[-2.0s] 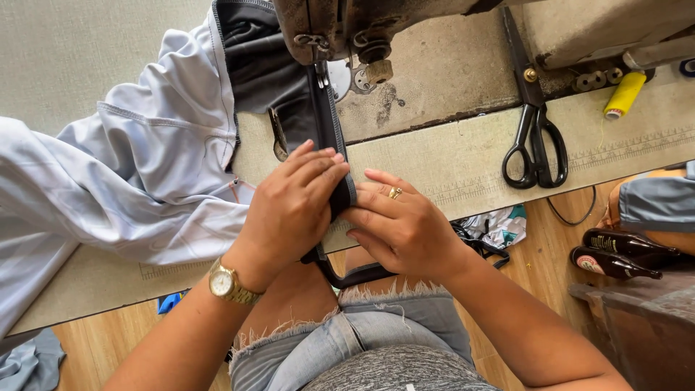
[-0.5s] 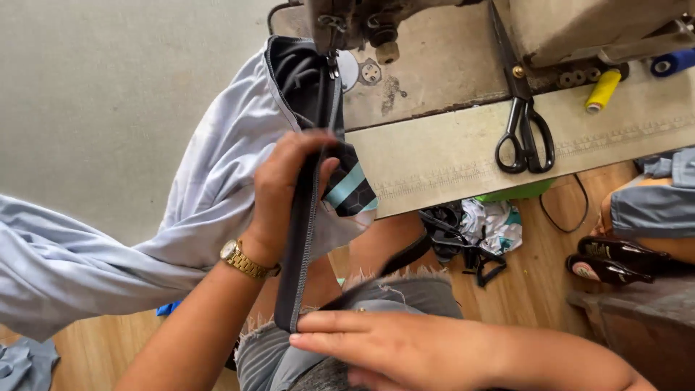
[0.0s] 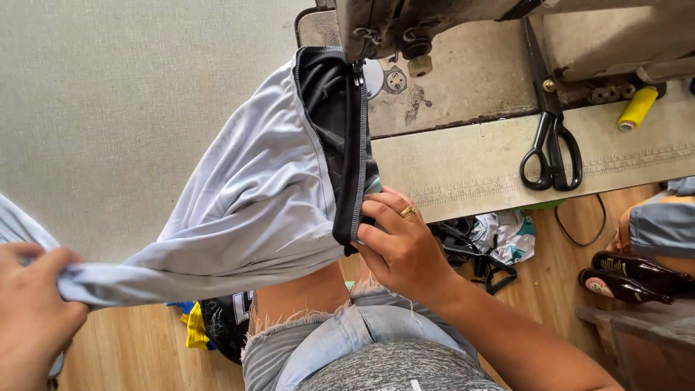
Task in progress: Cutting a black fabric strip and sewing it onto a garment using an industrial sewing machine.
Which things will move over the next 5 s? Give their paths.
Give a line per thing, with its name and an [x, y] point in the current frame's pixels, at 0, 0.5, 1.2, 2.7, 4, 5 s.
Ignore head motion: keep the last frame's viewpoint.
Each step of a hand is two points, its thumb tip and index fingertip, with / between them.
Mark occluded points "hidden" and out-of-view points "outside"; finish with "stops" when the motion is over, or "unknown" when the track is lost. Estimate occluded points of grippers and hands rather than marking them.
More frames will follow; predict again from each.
light grey and black garment: [255, 201] [214, 138] [167, 132] [177, 121] [207, 108] [202, 106]
black fabric strip: [349, 206] [355, 208] [320, 212] [328, 205] [357, 194] [358, 191]
right hand: [355, 235]/[357, 231] [363, 239]/[359, 236] [356, 305]/[365, 264] [347, 219]/[328, 215] [375, 229]/[369, 223] [372, 220]/[369, 206]

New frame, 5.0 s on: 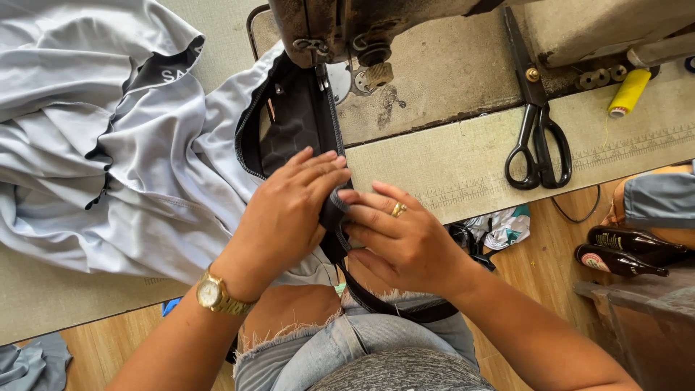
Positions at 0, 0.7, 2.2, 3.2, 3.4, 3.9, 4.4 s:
light grey and black garment: [147, 141] [146, 146] [60, 141] [128, 169] [145, 160] [160, 158] [160, 158]
black fabric strip: [335, 212] [311, 198] [487, 237] [277, 199] [285, 209] [351, 234] [347, 232]
left hand: [312, 220]/[348, 174] [291, 171]/[312, 148] [162, 268]/[143, 261] [244, 104]/[247, 94] [250, 145]/[254, 126] [328, 218]/[357, 203] [324, 214]/[352, 195]
right hand: [349, 246]/[345, 230] [356, 243]/[345, 232] [544, 280]/[521, 287] [364, 268]/[369, 271] [368, 266]/[369, 268] [369, 268]/[369, 269] [367, 260]/[364, 261]

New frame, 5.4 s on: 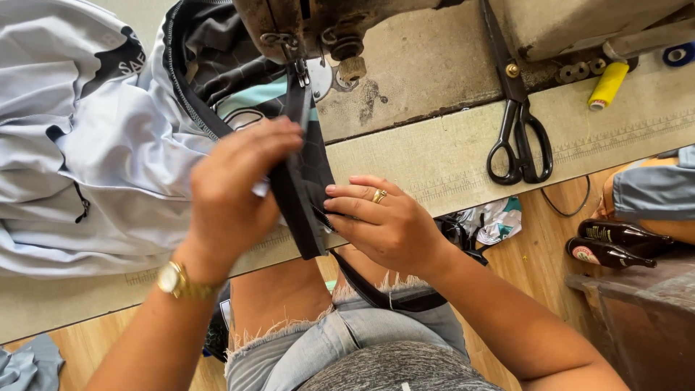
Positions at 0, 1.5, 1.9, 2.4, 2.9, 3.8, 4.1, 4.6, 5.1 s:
light grey and black garment: [130, 136] [104, 155] [113, 147] [109, 154] [109, 154] [109, 154] [94, 154] [108, 154] [123, 141]
black fabric strip: [296, 212] [323, 219] [330, 216] [330, 226] [321, 216] [322, 214] [322, 214] [290, 213] [301, 202]
black tailor scissors: [516, 101] [516, 101] [516, 101] [520, 107] [466, 195] [514, 129] [507, 113] stops
left hand: [279, 159]/[304, 142] [300, 257]/[276, 265] [270, 208]/[258, 183] [335, 145]/[334, 148] [293, 121]/[299, 121] [395, 272]/[415, 264] [282, 160]/[289, 126] [253, 127]/[276, 94] [248, 147]/[267, 105]
right hand: [332, 226]/[328, 226] [324, 229]/[321, 183] [384, 215]/[407, 149] [513, 175]/[534, 143] [483, 254]/[486, 228] [498, 185]/[526, 171] [368, 202]/[386, 176] [308, 210]/[294, 203] [328, 211]/[327, 207]

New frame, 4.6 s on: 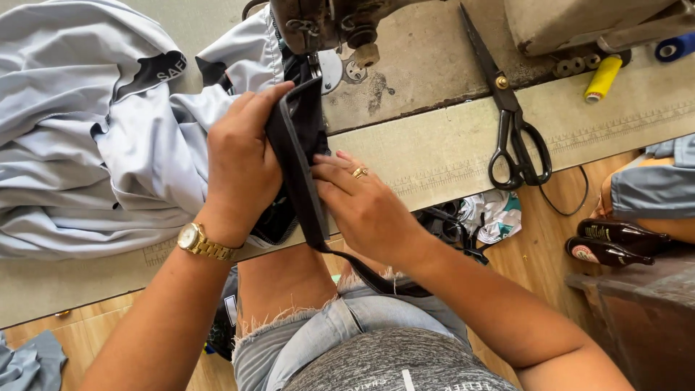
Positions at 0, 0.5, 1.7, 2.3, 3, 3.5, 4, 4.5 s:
light grey and black garment: [136, 136] [151, 124] [160, 121] [164, 117] [159, 117] [148, 117] [136, 120] [139, 117]
black fabric strip: [304, 195] [314, 186] [324, 190] [323, 190] [332, 191] [329, 190] [405, 157] [356, 191]
left hand: [269, 114]/[291, 83] [264, 134]/[282, 94] [315, 131]/[329, 114] [306, 146]/[327, 133] [318, 162]/[339, 145] [310, 136]/[333, 108] [305, 153]/[305, 151] [329, 162]/[327, 162]
right hand: [320, 195]/[307, 188] [339, 195]/[338, 192] [331, 195]/[324, 174] [330, 196]/[324, 165] [344, 198]/[331, 182] [338, 192]/[346, 126] [408, 97]/[395, 86] [376, 198]/[349, 194]

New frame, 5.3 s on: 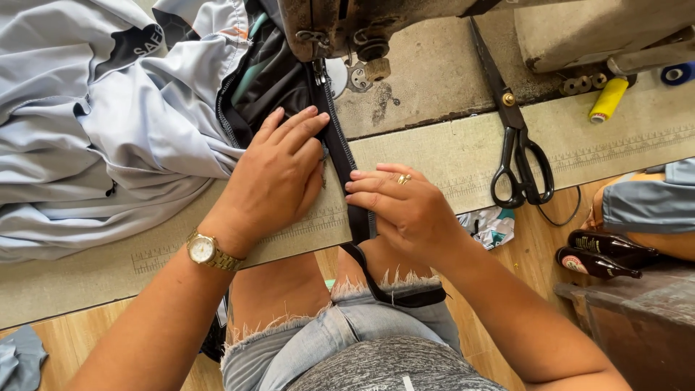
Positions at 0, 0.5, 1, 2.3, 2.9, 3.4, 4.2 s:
light grey and black garment: [136, 125] [132, 127] [134, 124] [128, 126] [139, 126] [136, 126] [101, 129]
black fabric strip: [356, 206] [387, 202] [421, 179] [428, 170] stops
left hand: [322, 162]/[320, 155] [331, 170]/[324, 166] [336, 158]/[327, 154] [325, 139]/[327, 138] [325, 141]/[329, 138] [327, 141]/[330, 136] [340, 149]/[322, 152]
right hand: [374, 204]/[349, 198] [395, 185]/[380, 187] [431, 138]/[415, 138] [533, 105]/[553, 77] [578, 94]/[640, 62] [601, 101]/[595, 85] unknown

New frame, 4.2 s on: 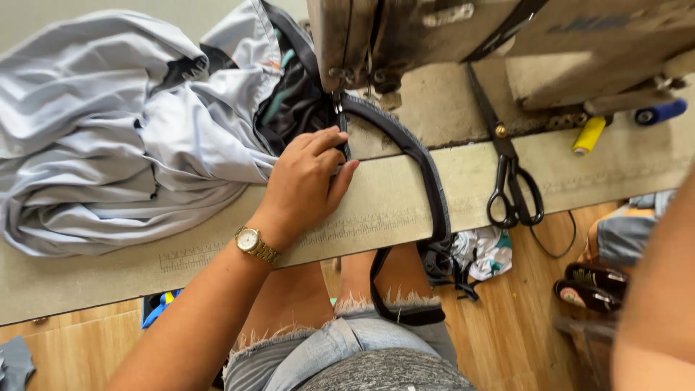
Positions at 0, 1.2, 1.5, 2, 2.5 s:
light grey and black garment: [152, 136] [139, 130] [99, 132] [66, 162] [67, 162]
black tailor scissors: [505, 150] [505, 150] [510, 156] [403, 243] [308, 184]
left hand: [356, 164]/[339, 166] [342, 124]/[326, 65] [281, 92]/[247, 32] [246, 137]/[214, 81] [260, 143]/[221, 86]

